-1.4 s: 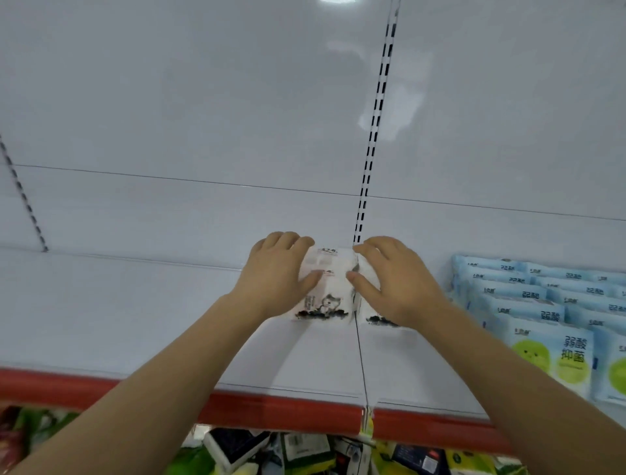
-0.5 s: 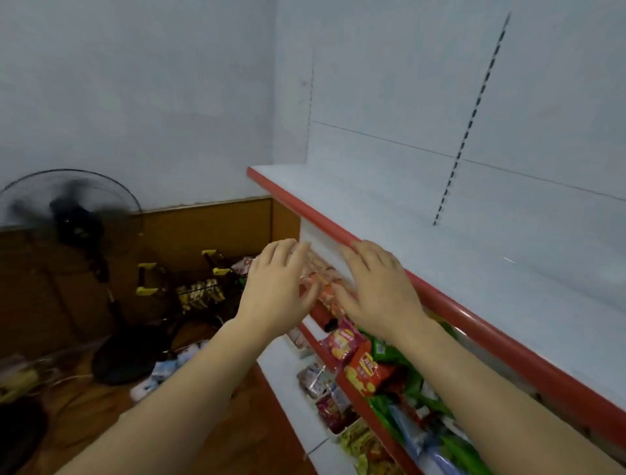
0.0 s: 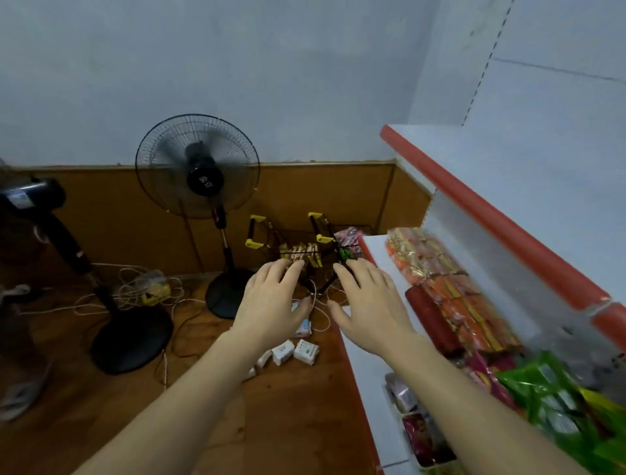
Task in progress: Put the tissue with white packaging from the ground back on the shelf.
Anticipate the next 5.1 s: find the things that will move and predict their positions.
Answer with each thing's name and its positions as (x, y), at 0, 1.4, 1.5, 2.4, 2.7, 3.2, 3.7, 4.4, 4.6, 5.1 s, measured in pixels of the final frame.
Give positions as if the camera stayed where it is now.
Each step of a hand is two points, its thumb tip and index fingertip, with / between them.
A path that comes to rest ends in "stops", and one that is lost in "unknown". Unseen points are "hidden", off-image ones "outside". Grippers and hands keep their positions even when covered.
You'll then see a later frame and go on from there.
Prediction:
white tissue pack with cat print: (283, 353) (283, 353) (283, 353) (290, 318) (294, 263) (314, 183) (391, 152) outside hidden hidden
white tissue pack with cat print: (306, 352) (306, 352) (306, 352) (304, 314) (312, 260) (335, 184) (421, 162) hidden hidden hidden
left hand: (311, 293)/(301, 255) (286, 338)/(280, 328) (288, 344)/(281, 332) (287, 317)/(286, 300) (292, 261)/(292, 243) (309, 186)/(313, 160) (374, 156)/(398, 125) outside unknown
right hand: (330, 297)/(337, 264) (297, 338)/(302, 322) (298, 345)/(303, 329) (309, 322)/(306, 302) (316, 268)/(313, 246) (336, 194)/(338, 168) (411, 178)/(434, 142) unknown

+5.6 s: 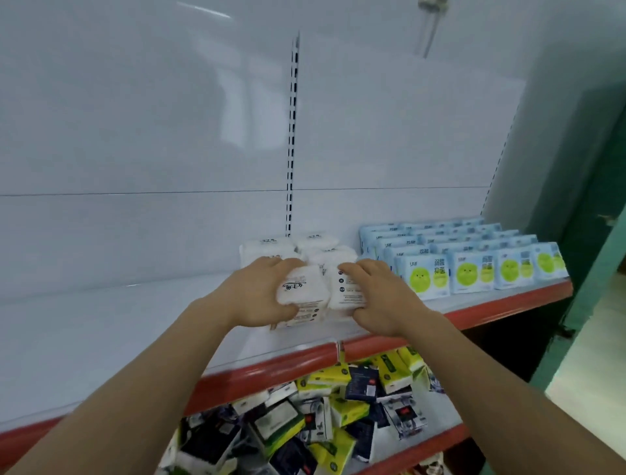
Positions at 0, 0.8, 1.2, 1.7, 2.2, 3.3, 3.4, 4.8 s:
white tissue pack with cat print: (301, 294) (299, 295) (288, 307) (288, 313) (279, 283) (286, 292) (291, 293) (295, 288)
white tissue pack with cat print: (344, 287) (347, 301) (347, 301) (347, 301) (347, 301) (345, 296) (348, 289) (351, 283)
left hand: (298, 305)/(301, 257) (286, 276)/(253, 261) (283, 294)/(262, 289) (270, 287)/(259, 311) (279, 283)/(279, 231) (286, 289)/(259, 256) (292, 271)/(267, 243) (315, 294)/(293, 273)
right hand: (356, 309)/(341, 262) (305, 287)/(306, 260) (303, 315)/(299, 285) (298, 291)/(294, 265) (283, 288)/(287, 239) (324, 270)/(317, 252) (348, 265)/(338, 250) (352, 283)/(347, 263)

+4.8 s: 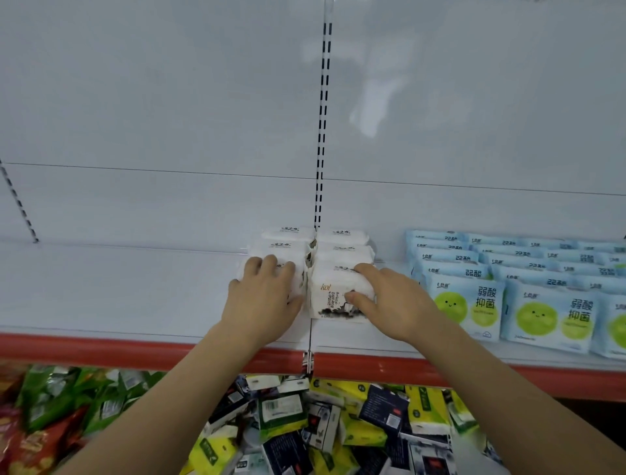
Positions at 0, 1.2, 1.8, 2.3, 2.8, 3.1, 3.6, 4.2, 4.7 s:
left hand: (302, 294)/(288, 266) outside unknown
right hand: (348, 291)/(355, 267) outside outside outside outside outside outside outside outside

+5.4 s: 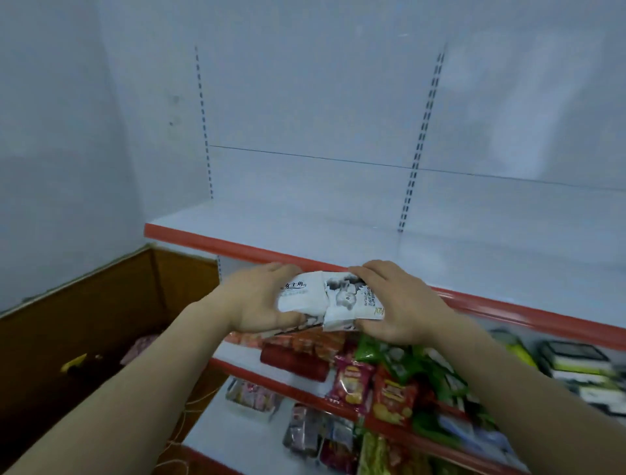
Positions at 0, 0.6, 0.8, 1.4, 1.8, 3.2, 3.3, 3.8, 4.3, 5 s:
white tissue pack with cat print: (302, 297) (618, 297) outside outside outside outside outside outside outside outside
white tissue pack with cat print: (352, 299) outside outside outside outside outside outside outside outside outside
left hand: (308, 313)/(306, 265) (608, 316)/(606, 270) outside outside outside outside outside outside outside outside
right hand: (355, 318)/(351, 261) outside outside outside outside outside outside outside outside outside

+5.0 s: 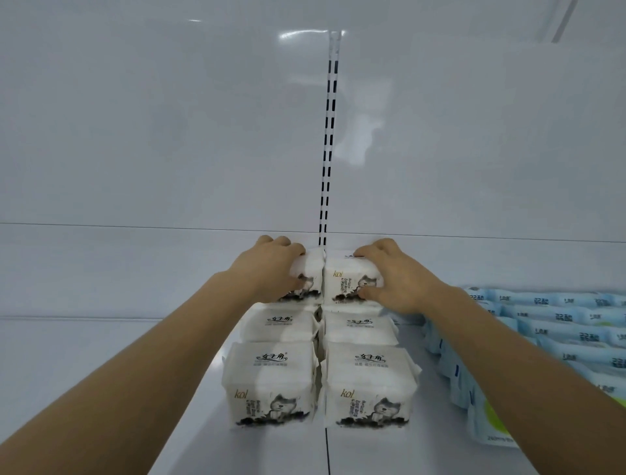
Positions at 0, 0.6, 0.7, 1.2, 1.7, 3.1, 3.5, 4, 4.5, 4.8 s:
white tissue pack with cat print: (298, 275) (283, 274) stops
left hand: (305, 278)/(302, 247) (262, 256)/(249, 222) (222, 263)/(204, 229) outside unknown
right hand: (358, 291)/(354, 252) (299, 248)/(301, 223) (256, 256)/(261, 231) outside unknown

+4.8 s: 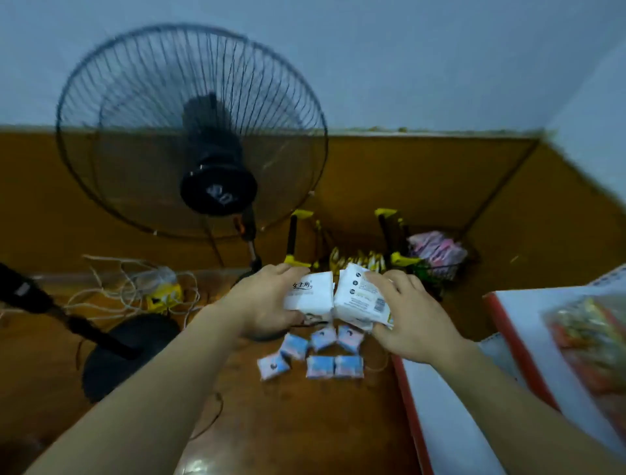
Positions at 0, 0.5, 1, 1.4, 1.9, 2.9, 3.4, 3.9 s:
white tissue pack with cat print: (309, 295) outside hidden hidden hidden hidden hidden hidden
white tissue pack with cat print: (362, 297) outside hidden hidden hidden hidden hidden hidden
left hand: (308, 316)/(310, 263) outside unknown
right hand: (372, 323)/(369, 271) outside unknown

